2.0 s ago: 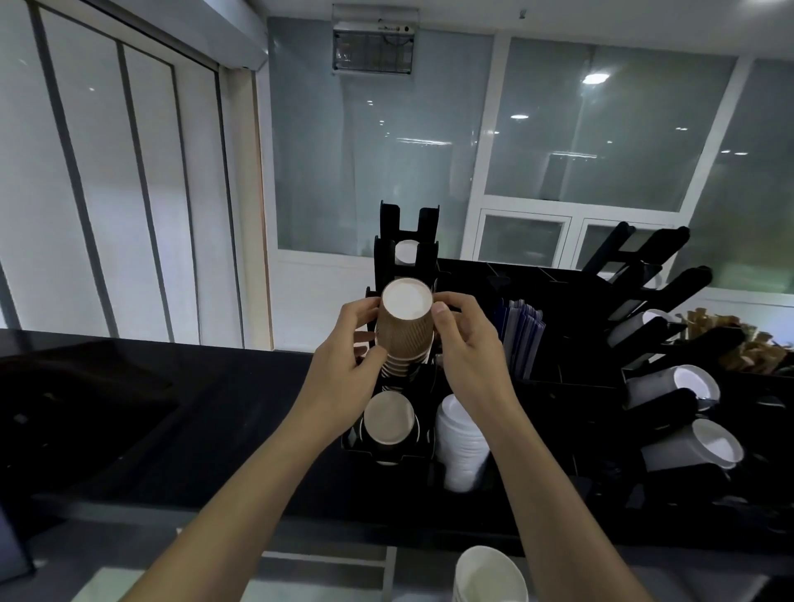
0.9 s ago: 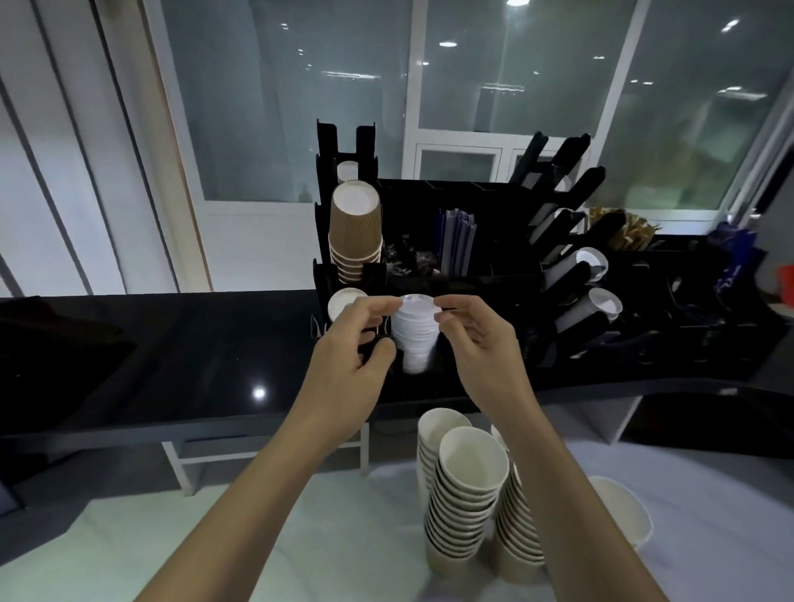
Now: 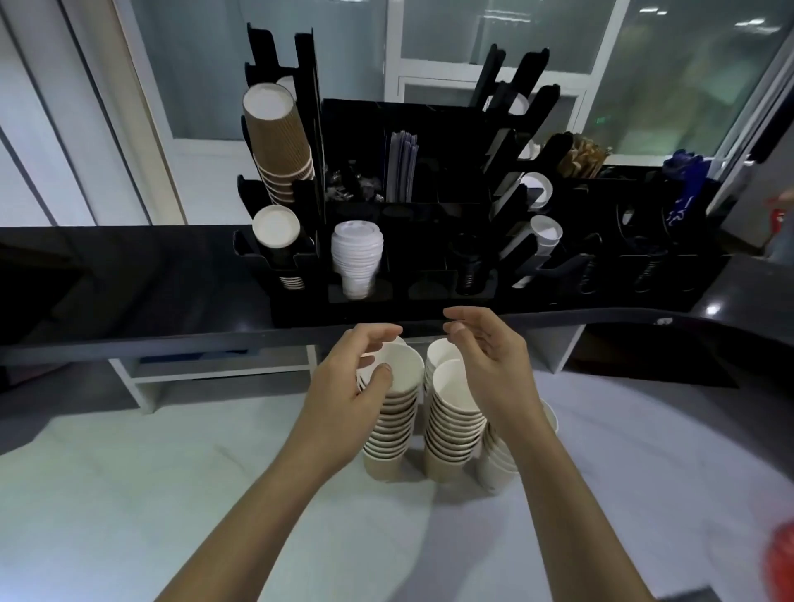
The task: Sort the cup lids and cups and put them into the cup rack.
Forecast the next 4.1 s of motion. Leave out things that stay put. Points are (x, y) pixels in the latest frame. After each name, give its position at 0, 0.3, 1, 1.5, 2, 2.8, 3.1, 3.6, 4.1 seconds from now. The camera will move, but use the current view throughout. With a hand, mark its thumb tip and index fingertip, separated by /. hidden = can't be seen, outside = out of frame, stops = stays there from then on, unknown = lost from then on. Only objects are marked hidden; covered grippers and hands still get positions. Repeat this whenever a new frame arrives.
stack of four tan paper cups: (397, 376) (397, 376) (397, 376) (397, 376) (397, 376) (378, 384) (363, 389) (357, 390) (361, 369)
left hand: (380, 366)/(400, 333) (435, 388)/(453, 359) (474, 452)/(492, 423) (404, 453)/(405, 431) (390, 443)/(349, 398) (391, 429)/(355, 389) (375, 436)/(339, 394) (373, 443)/(340, 393) (375, 444)/(341, 394)
right hand: (456, 326)/(446, 315) (505, 346)/(492, 336) (542, 387)/(530, 379) (483, 374)/(473, 361) (399, 408)/(414, 322) (376, 410)/(390, 342) (363, 420)/(372, 350) (352, 423)/(366, 355) (351, 405)/(372, 322)

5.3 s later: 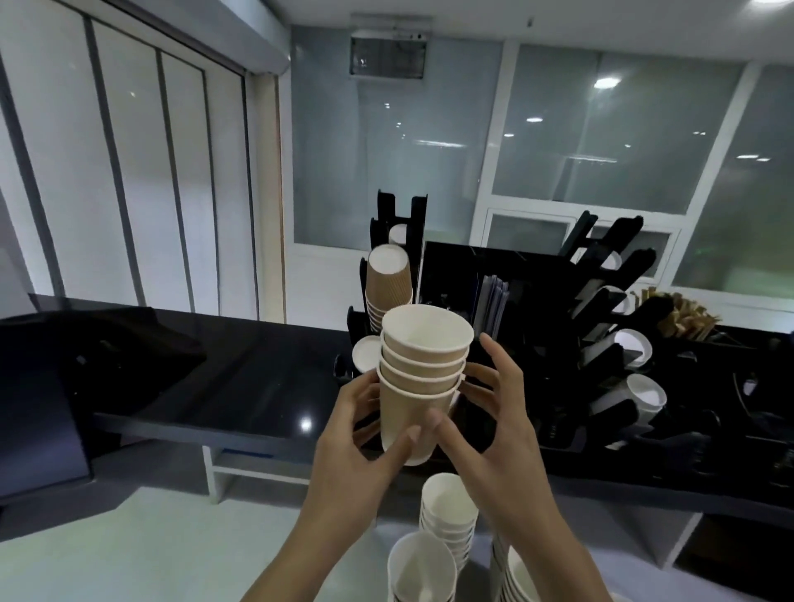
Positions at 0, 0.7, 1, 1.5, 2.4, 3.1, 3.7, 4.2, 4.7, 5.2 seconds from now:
stack of four tan paper cups: (421, 381) (418, 224) (423, 177) (412, 166) (393, 219) (387, 223) (386, 223) (383, 222) (386, 233) (387, 235)
left hand: (426, 431)/(387, 373) (411, 260)/(383, 220) (403, 217)/(390, 177) (383, 174)/(394, 158) (367, 206)/(384, 204) (366, 208)/(375, 209) (366, 205)/(373, 206) (361, 205)/(370, 207) (366, 222)/(375, 226) (372, 225)/(377, 228)
right hand: (429, 420)/(483, 340) (410, 317)/(452, 231) (415, 265)/(450, 192) (424, 187)/(433, 161) (410, 199)/(404, 204) (404, 199)/(399, 213) (403, 197)/(397, 218) (399, 194)/(395, 214) (402, 212)/(397, 230) (407, 224)/(400, 228)

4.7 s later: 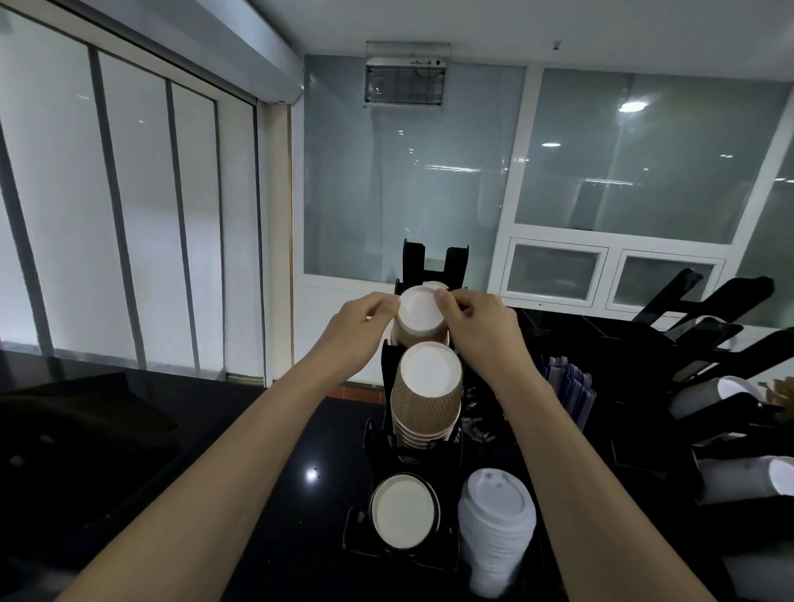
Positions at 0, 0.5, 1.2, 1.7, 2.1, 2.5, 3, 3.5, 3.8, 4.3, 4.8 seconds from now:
stack of four tan paper cups: (421, 314) (421, 315) (425, 327) (433, 330) (433, 330) (433, 330) hidden hidden hidden hidden hidden
left hand: (392, 298)/(404, 299) (399, 299)/(405, 300) (408, 327)/(411, 319) (411, 302)/(429, 294) (421, 321)/(444, 309) (436, 435)/(469, 422) outside outside outside outside outside
right hand: (445, 286)/(435, 308) (449, 299)/(438, 303) (453, 323)/(442, 322) (474, 305)/(461, 299) (505, 322)/(488, 313) (540, 439)/(517, 418) outside outside outside outside outside

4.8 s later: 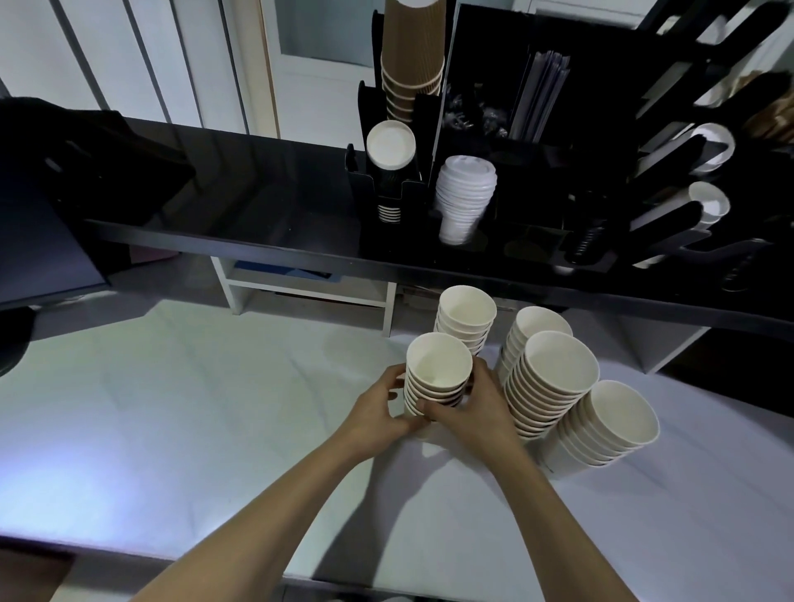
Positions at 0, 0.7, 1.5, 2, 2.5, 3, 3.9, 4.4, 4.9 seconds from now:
stack of three tan paper cups: (438, 367) (446, 356) (452, 314) (461, 252) (486, 111) outside outside outside outside
left hand: (428, 419)/(413, 371) (429, 418)/(417, 373) (439, 364)/(421, 301) (459, 296)/(435, 218) (498, 130)/(460, 21) outside outside outside outside
right hand: (417, 407)/(451, 356) (424, 386)/(460, 343) (436, 343)/(470, 293) (447, 283)/(496, 224) (488, 135)/(546, 64) outside outside outside outside

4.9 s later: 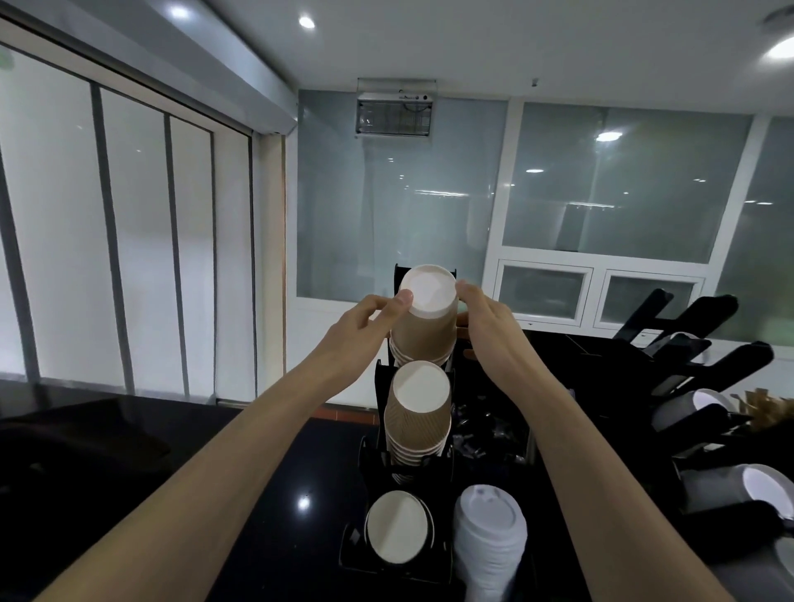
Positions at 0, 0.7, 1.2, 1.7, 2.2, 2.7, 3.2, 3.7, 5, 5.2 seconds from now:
stack of three tan paper cups: (424, 312) (419, 335) stops
left hand: (408, 286)/(407, 306) (402, 335)/(401, 337) (396, 323)/(403, 320) (401, 342)/(424, 337) (414, 498)/(443, 492) outside outside outside outside outside
right hand: (461, 280)/(441, 308) (445, 325)/(428, 323) (456, 326)/(438, 320) (485, 351)/(458, 336) (539, 522)/(509, 495) outside outside outside outside outside

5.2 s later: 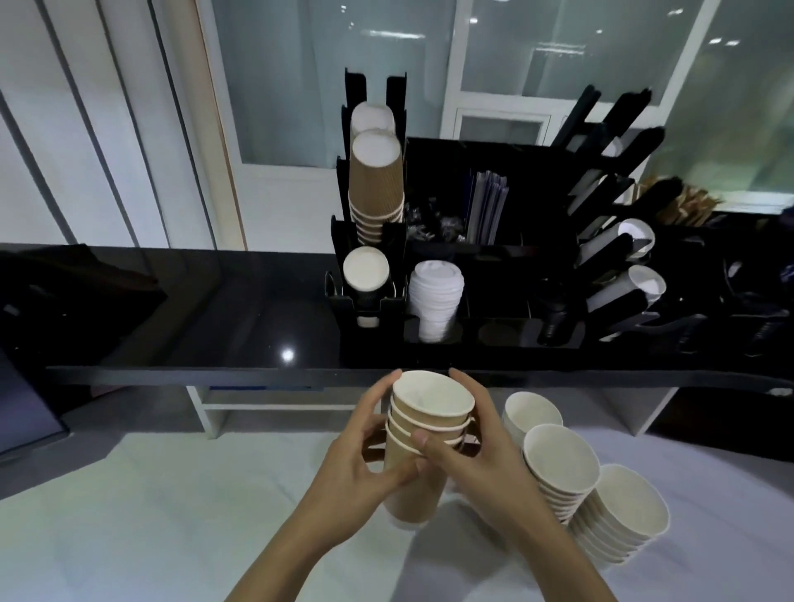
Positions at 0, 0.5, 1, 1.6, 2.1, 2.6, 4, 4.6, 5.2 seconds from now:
stack of four tan paper cups: (424, 443) (470, 292) (493, 91) outside (417, 8) (390, 31) (378, 83) (376, 90) (388, 73)
left hand: (431, 462)/(395, 371) (465, 325)/(416, 226) (484, 108)/(421, 20) outside (346, 40)/(363, 14) (346, 57)/(376, 15) (349, 94)/(367, 96) (346, 78)/(365, 84) (373, 63)/(388, 61)
right hand: (417, 439)/(450, 369) (462, 328)/(496, 250) (460, 222)/(499, 174) (468, 48)/(518, 16) (427, 21)/outside (377, 31)/outside (360, 98)/(383, 69) (401, 93)/(387, 82) (427, 71)/(408, 56)

